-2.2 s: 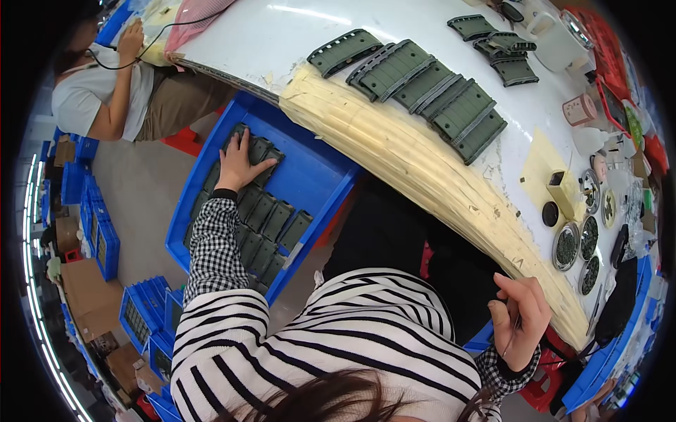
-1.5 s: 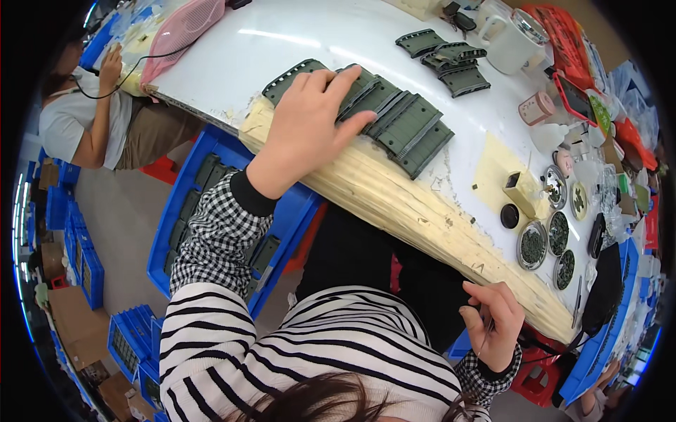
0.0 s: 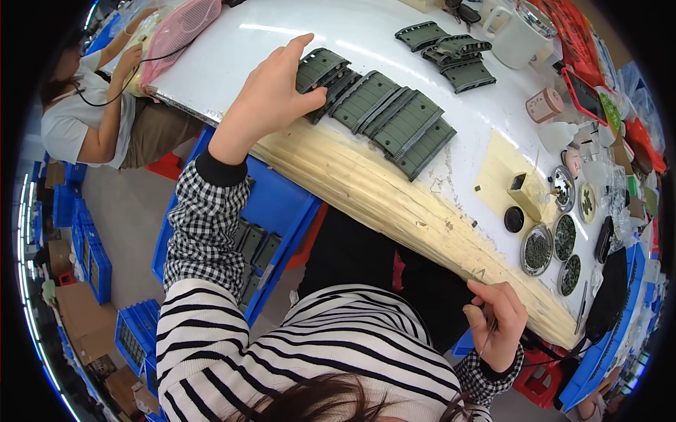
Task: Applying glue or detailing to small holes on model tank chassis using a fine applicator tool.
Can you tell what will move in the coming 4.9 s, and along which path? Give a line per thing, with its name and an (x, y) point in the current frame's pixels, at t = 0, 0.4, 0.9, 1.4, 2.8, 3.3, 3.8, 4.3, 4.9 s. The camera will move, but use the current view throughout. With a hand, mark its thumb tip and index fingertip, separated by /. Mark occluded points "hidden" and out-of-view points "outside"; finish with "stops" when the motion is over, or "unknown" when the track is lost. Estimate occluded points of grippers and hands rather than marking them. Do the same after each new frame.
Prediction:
stack of green model tank chassis: (322, 76) (324, 77) (317, 68) (317, 65) (270, 192) (275, 198) (285, 205) hidden hidden
stack of green model tank chassis: (365, 101) (365, 101) (365, 101) (365, 101) (365, 101) (365, 101) (365, 101) (391, 98) (369, 90)
metal tweezers: hidden hidden hidden hidden hidden hidden hidden (474, 346) (481, 335)
left hand: (321, 89)/(308, 38) (323, 93)/(314, 36) (306, 86)/(321, 30) (314, 71)/(318, 19) (278, 207)/(261, 180) (281, 213)/(264, 186) (288, 219)/(279, 201) (429, 142)/(412, 93) (374, 101)/(368, 64)
right hand: (463, 309)/(473, 285) (463, 308)/(472, 284) (465, 309)/(474, 284) (464, 309)/(474, 285) (451, 321)/(457, 299) (449, 319)/(455, 296) (448, 319)/(453, 296) (451, 323)/(457, 302) (460, 314)/(467, 291)

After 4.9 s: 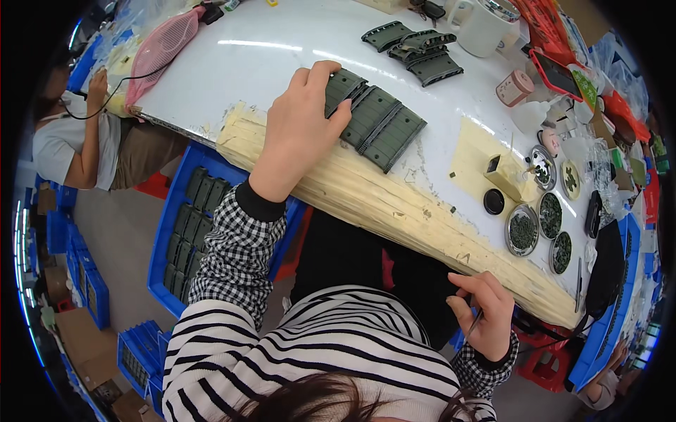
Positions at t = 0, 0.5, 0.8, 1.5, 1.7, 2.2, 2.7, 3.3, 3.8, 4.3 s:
stack of green model tank chassis: (340, 92) (342, 78) (402, 116) (430, 130) (395, 136) (256, 185) (286, 183) (268, 180) (271, 177) hidden
left hand: (344, 102)/(335, 67) (348, 94)/(338, 42) (394, 143)/(411, 91) (414, 160)/(432, 101) (381, 168)/(398, 85) (263, 200)/(244, 169) (294, 192)/(282, 166) (281, 184)/(266, 168) (282, 181)/(268, 165) (251, 171)/(244, 166)
right hand: (450, 301)/(454, 276) (449, 302)/(454, 277) (450, 304)/(455, 279) (450, 304)/(455, 280) (454, 308)/(459, 283) (446, 313)/(449, 286) (442, 314)/(448, 289) (445, 314)/(448, 290) (443, 312)/(445, 288) (439, 314)/(444, 290)

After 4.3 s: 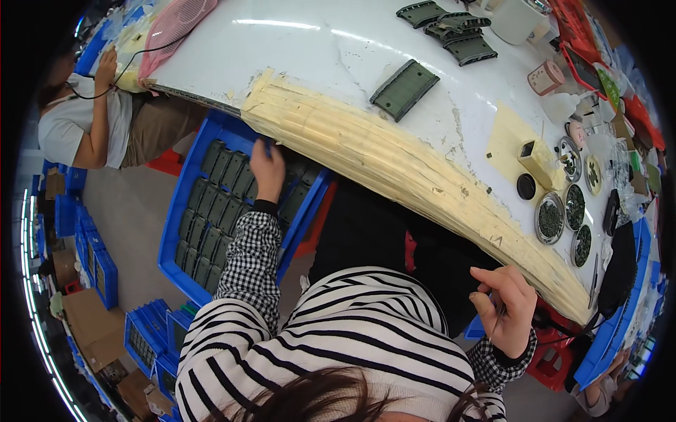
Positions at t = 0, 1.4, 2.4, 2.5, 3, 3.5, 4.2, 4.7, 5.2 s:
green model tank chassis: (463, 22) (463, 22) (464, 67) (456, 122) (497, 204) (466, 299) (486, 188) (477, 189) (492, 192)
metal tweezers: hidden hidden hidden (563, 327) (534, 291) (519, 320) (547, 294) (573, 251) (575, 228)
left hand: (273, 144)/(266, 138) (248, 145)/(245, 139) (492, 98)/(483, 57) (485, 150)/(481, 103) (519, 199)/(515, 189) (465, 317)/(502, 278) (497, 192)/(506, 170) (497, 186)/(492, 157) (501, 184)/(510, 181)
right hand: (469, 297)/(478, 273) (477, 294)/(484, 268) (556, 307)/(510, 279) (565, 313)/(515, 278) (504, 250)/(524, 234) (488, 304)/(493, 288) (536, 256)/(527, 236) (566, 232)/(568, 220) (563, 209)/(555, 206)

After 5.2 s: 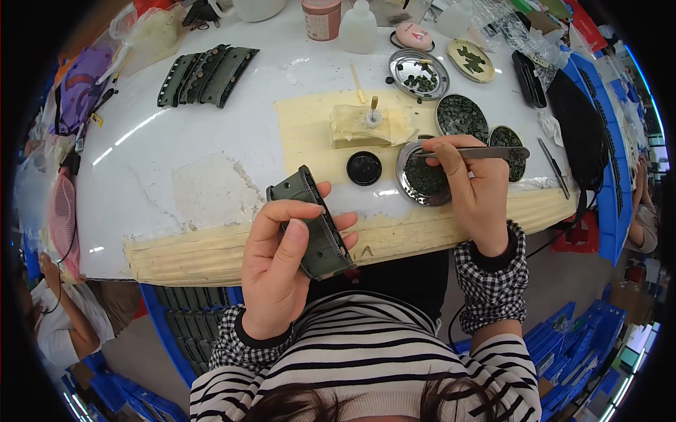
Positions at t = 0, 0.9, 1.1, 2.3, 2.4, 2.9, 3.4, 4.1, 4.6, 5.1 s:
green model tank chassis: (311, 224) (344, 243) (344, 244) (293, 233) (289, 237) (274, 229) (285, 227) stops
metal tweezers: (473, 153) (426, 278) (434, 234) (438, 176) (433, 176) (447, 194) (430, 240) (428, 238) (423, 252) (420, 253)
left hand: (296, 224)/(313, 203) (320, 217)/(346, 242) (317, 219)/(345, 248) (297, 237)/(304, 182) (293, 239)/(295, 189) (264, 224)/(265, 187) (280, 225)/(284, 186) (285, 221)/(285, 187) (284, 221)/(282, 188) (281, 225)/(277, 188)
right hand: (438, 146)/(430, 145) (369, 286)/(359, 245) (389, 244)/(365, 227) (397, 168)/(386, 164) (392, 167)/(382, 163) (404, 184)/(389, 177) (376, 244)/(355, 236) (368, 241)/(354, 231) (362, 250)/(351, 234) (363, 243)/(349, 233)

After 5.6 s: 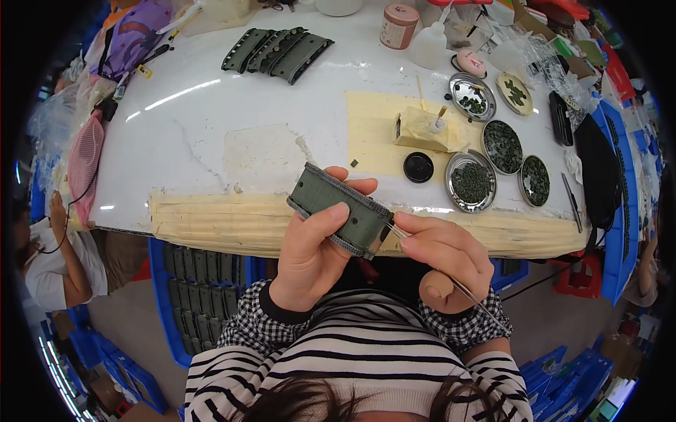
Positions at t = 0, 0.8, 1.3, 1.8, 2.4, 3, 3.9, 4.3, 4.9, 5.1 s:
green model tank chassis: (340, 211) (340, 210) (339, 210) (342, 204) (327, 207) (344, 202) (399, 220) (398, 225) (400, 231) (398, 232)
metal tweezers: (450, 277) (450, 279) (446, 277) (497, 246) (520, 227) (511, 176) (488, 224) (481, 230) (484, 220) (481, 219)
left hand: (335, 208)/(338, 169) (336, 209)/(336, 169) (336, 209)/(336, 169) (290, 178)/(340, 159) (277, 174)/(319, 148) (349, 203)/(321, 147) (382, 188)/(408, 207) (383, 196)/(395, 223) (383, 197)/(394, 235) (383, 197)/(394, 235)
right hand: (402, 284)/(405, 239) (411, 271)/(408, 234) (411, 268)/(406, 230) (511, 264)/(459, 217) (501, 206)/(478, 193) (488, 164)/(483, 163) (433, 217)/(428, 200) (427, 229)/(419, 211) (451, 217)/(425, 206) (449, 217)/(421, 209)

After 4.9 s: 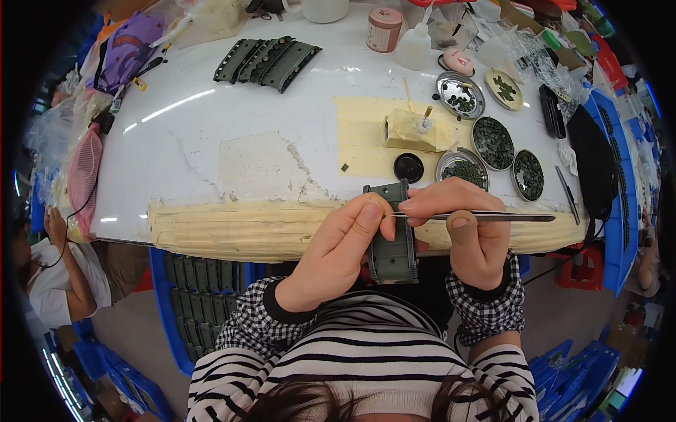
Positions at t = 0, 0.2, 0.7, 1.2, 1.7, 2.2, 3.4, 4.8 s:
green model tank chassis: (391, 232) (389, 232) (385, 228) (383, 226) (384, 224) (384, 225) (321, 197) (330, 197)
metal tweezers: (473, 216) (470, 215) (463, 212) (464, 215) (462, 220) (462, 220) (492, 236) (447, 246)
left hand: (372, 199)/(386, 236) (372, 199)/(385, 235) (367, 201)/(383, 235) (363, 200)/(383, 227) (365, 196)/(383, 229) (364, 202)/(384, 222) (308, 187)/(312, 157) (320, 189)/(325, 161)
right hand: (439, 215)/(413, 206) (437, 215)/(410, 209) (432, 207)/(404, 210) (429, 210)/(404, 209) (424, 222)/(403, 210) (434, 214)/(408, 208) (440, 219)/(423, 206) (393, 246)/(381, 227)

